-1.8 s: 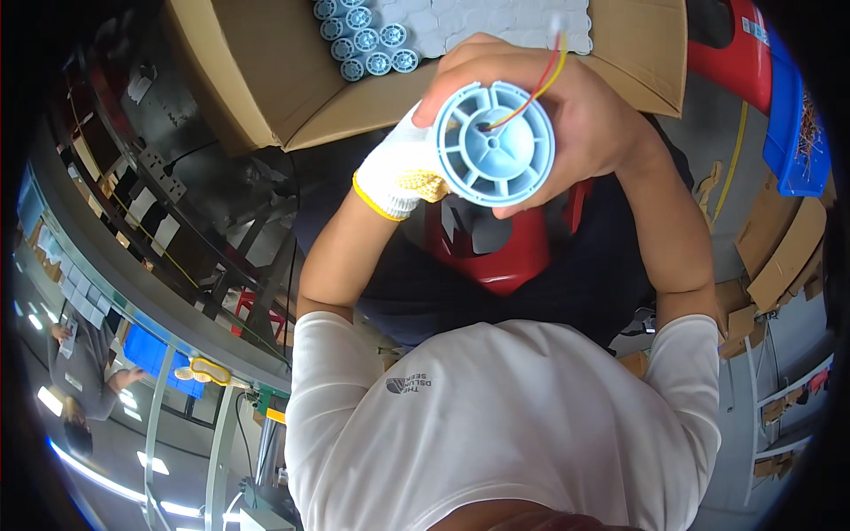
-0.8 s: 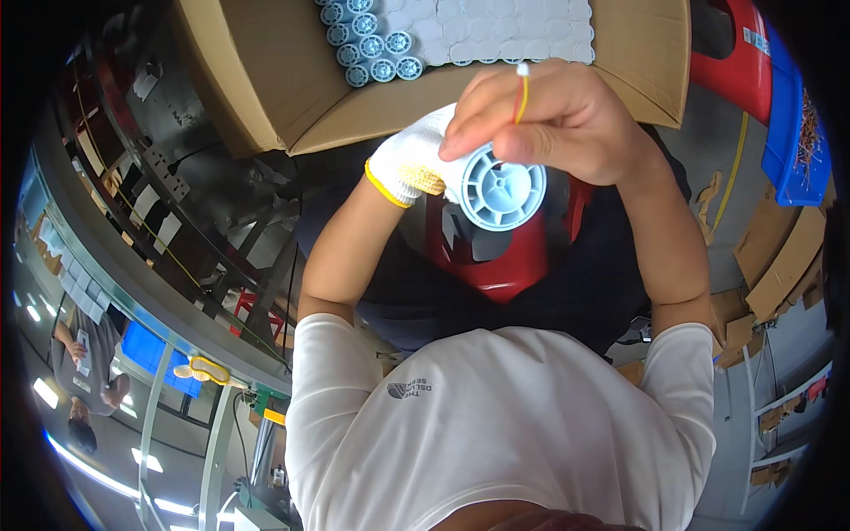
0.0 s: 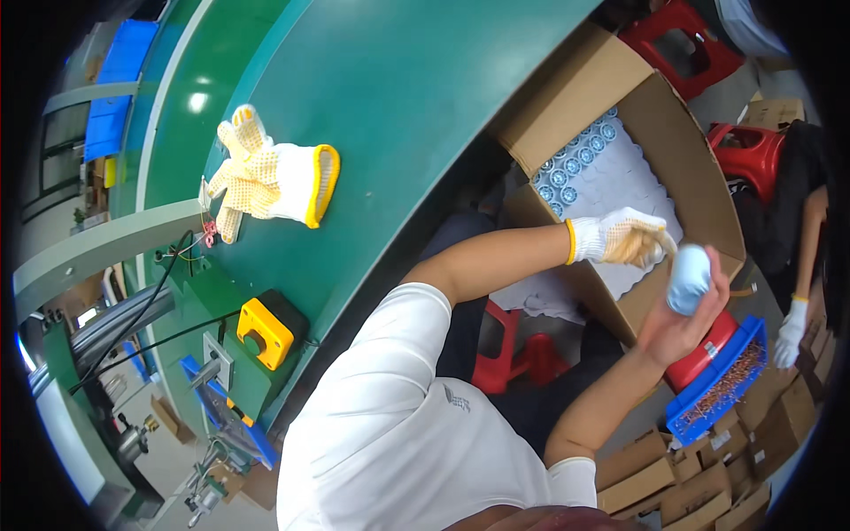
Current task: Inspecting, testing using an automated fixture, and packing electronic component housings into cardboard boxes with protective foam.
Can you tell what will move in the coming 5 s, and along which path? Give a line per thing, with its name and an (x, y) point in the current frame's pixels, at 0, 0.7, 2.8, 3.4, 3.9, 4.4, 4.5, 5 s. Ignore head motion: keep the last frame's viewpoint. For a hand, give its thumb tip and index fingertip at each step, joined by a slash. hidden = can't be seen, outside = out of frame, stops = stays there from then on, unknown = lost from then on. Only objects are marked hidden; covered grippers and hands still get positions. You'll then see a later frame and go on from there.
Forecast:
light blue cylindrical plastic housing: (688, 279) outside stops
light blue cylindrical plastic housing: hidden hidden (669, 312) (668, 284) (662, 272) (654, 269) (653, 268) (664, 257)
left hand: (659, 224)/(665, 244) (628, 158)/(640, 167) (680, 252)/(675, 271) (656, 245)/(653, 253) (657, 267)/(657, 265) (650, 259)/(650, 253) (650, 263)/(649, 254) (656, 264)/(659, 253)
right hand: (708, 289)/(702, 265) (689, 148)/(683, 127) (677, 300)/(678, 289) (681, 276)/(677, 262) (677, 263)/(670, 258) (670, 258)/(661, 253) (668, 258)/(660, 252) (683, 262)/(681, 243)

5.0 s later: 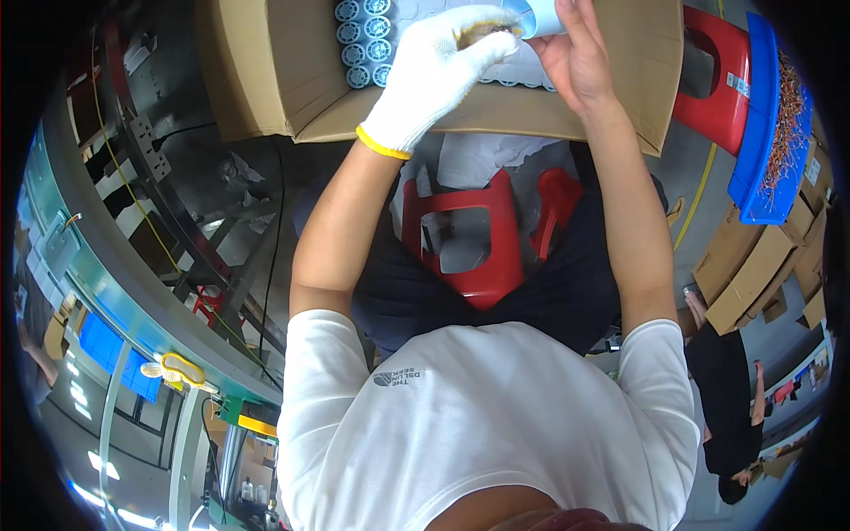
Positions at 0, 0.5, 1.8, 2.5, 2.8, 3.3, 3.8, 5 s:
light blue cylindrical plastic housing: (538, 16) (530, 23) (534, 25) (554, 31) (552, 33) (547, 49) (548, 22) (99, 284)
small coil component with wires: (497, 29) hidden hidden (483, 48) hidden hidden hidden hidden
left hand: (508, 45)/(508, 23) (514, 47)/(515, 25) (520, 29)/(501, 4) (565, 57)/(519, 23) (546, 45)/(524, 21) (538, 51)/(518, 43) (481, 12)/(494, 10) outside
right hand: outside (551, 0)/outside (569, 5)/outside (596, 12)/outside (588, 9)/outside (551, 15)/(526, 8) (516, 27)/outside (135, 316)/(66, 310)

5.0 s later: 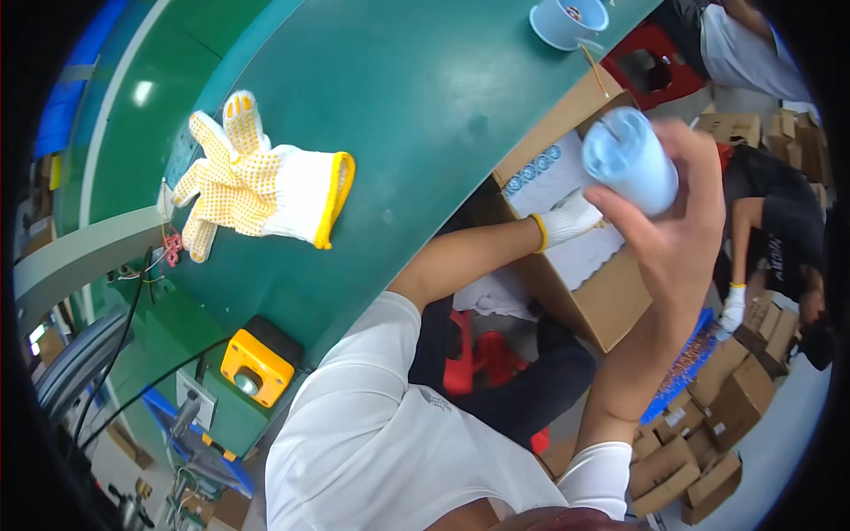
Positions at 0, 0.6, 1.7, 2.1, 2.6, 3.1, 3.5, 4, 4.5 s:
light blue cylindrical plastic housing: (630, 162) (463, 42) stops
light blue cylindrical plastic housing: hidden hidden (618, 268) (649, 417) (647, 398) (644, 354) (626, 270) stops
small coil component with wires: hidden hidden hidden hidden hidden hidden (609, 237) (618, 259) (617, 254)
left hand: (614, 204)/(616, 216) (614, 182)/(615, 187) (612, 195)/(609, 200) (610, 226)/(606, 230) (603, 238)/(600, 243) (608, 260)/(605, 262) (612, 240)/(609, 244) (625, 271)/(626, 266) (624, 265)/(622, 258)
right hand: (600, 191)/(655, 131) (661, 168)/(664, 139) (609, 271)/(620, 272) (655, 416)/(652, 409) (645, 395)/(647, 395) (639, 357)/(651, 348) (632, 271)/(628, 254) stops

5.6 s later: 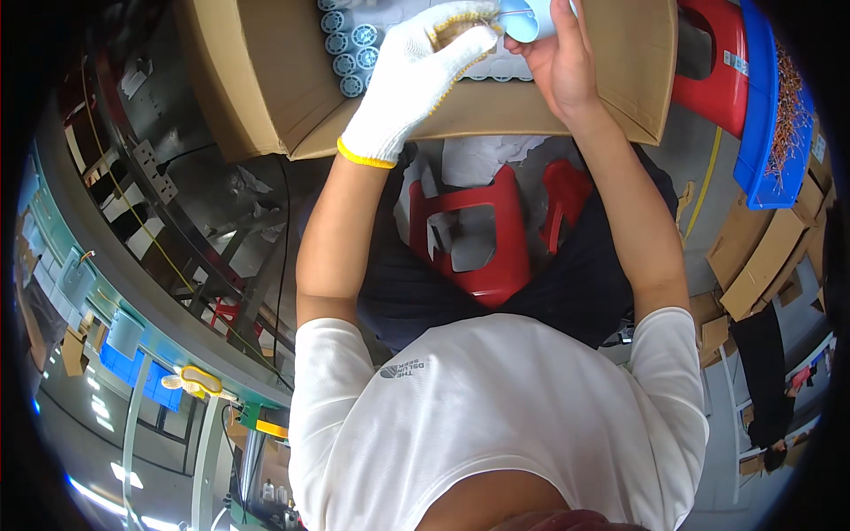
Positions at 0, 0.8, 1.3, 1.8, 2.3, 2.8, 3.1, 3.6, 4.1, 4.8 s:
light blue cylindrical plastic housing: (527, 17) (525, 17) (531, 11) (535, 9) (504, 25) (489, 35) (489, 34) (491, 37) (479, 41) (484, 35)
small coil component with wires: (462, 28) (453, 24) (463, 43) (452, 29) (473, 32) (494, 35) (493, 34) (507, 35) hidden hidden
left hand: (485, 37)/(485, 13) (481, 32)/(478, 10) (504, 48)/(506, 43) (493, 36)/(489, 17) (500, 46)/(492, 25) (476, 54)/(483, 44) (475, 59)/(476, 48) (497, 50)/outside (499, 46)/(486, 11) (495, 38)/(485, 9)
right hand: (556, 1)/outside (552, 1)/outside outside (565, 1)/outside (540, 7)/outside (530, 7)/(474, 7) (525, 7)/(475, 6) (536, 4)/outside (515, 10)/(462, 8) (504, 21)/(463, 10)

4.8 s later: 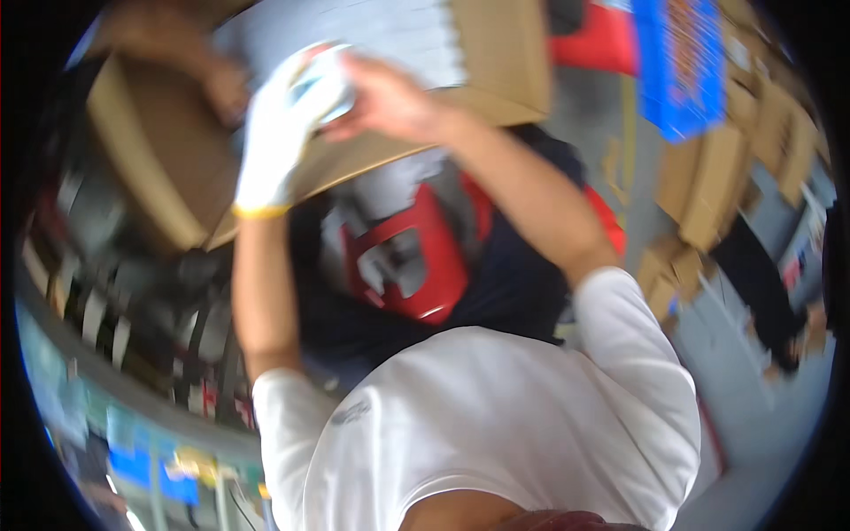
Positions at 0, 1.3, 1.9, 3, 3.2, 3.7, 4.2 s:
light blue cylindrical plastic housing: (325, 84) (418, 9) (93, 411) stops
light blue cylindrical plastic housing: hidden hidden hidden (410, 67) (621, 95) (653, 101) (678, 108)
left hand: (341, 80)/(334, 52) (280, 91)/(290, 84) (246, 150)/(248, 141) (219, 105)/(222, 100) (244, 89)/(247, 81) (332, 74)/(323, 68) (355, 92)/(354, 83)
right hand: (345, 60)/(313, 62) (423, 20)/outside (108, 395)/(72, 400) (433, 61)/(412, 45) (667, 91)/(629, 65) (690, 56)/(693, 63) (702, 85)/(687, 71)

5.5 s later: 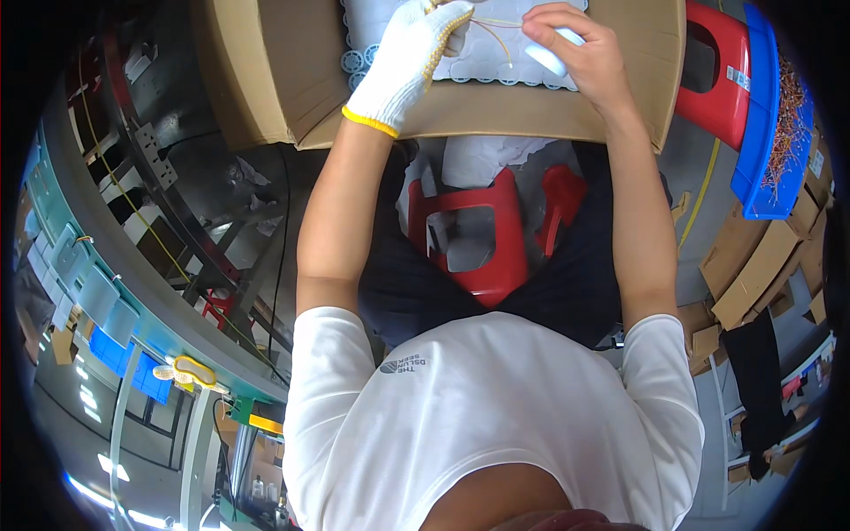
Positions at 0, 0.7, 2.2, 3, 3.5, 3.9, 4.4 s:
light blue cylindrical plastic housing: (554, 50) (531, 77) (562, 25) (555, 29) (524, 12) (513, 21) (508, 26)
small coil component with wires: (467, 19) (494, 16) (498, 29) (501, 35) (483, 19) hidden hidden
small coil component with wires: (436, 8) (449, 19) (457, 40) (468, 44) hidden hidden hidden
left hand: (465, 14)/outside (482, 20)/(498, 18) (503, 53)/(505, 16) (514, 52)/(513, 28) (497, 33)/(487, 3) (503, 33)/(490, 9) (507, 42)/(495, 21)
right hand: (528, 28)/(522, 25) (509, 38)/(514, 66) outside outside/(545, 3) outside (524, 5)/outside (520, 8)/outside

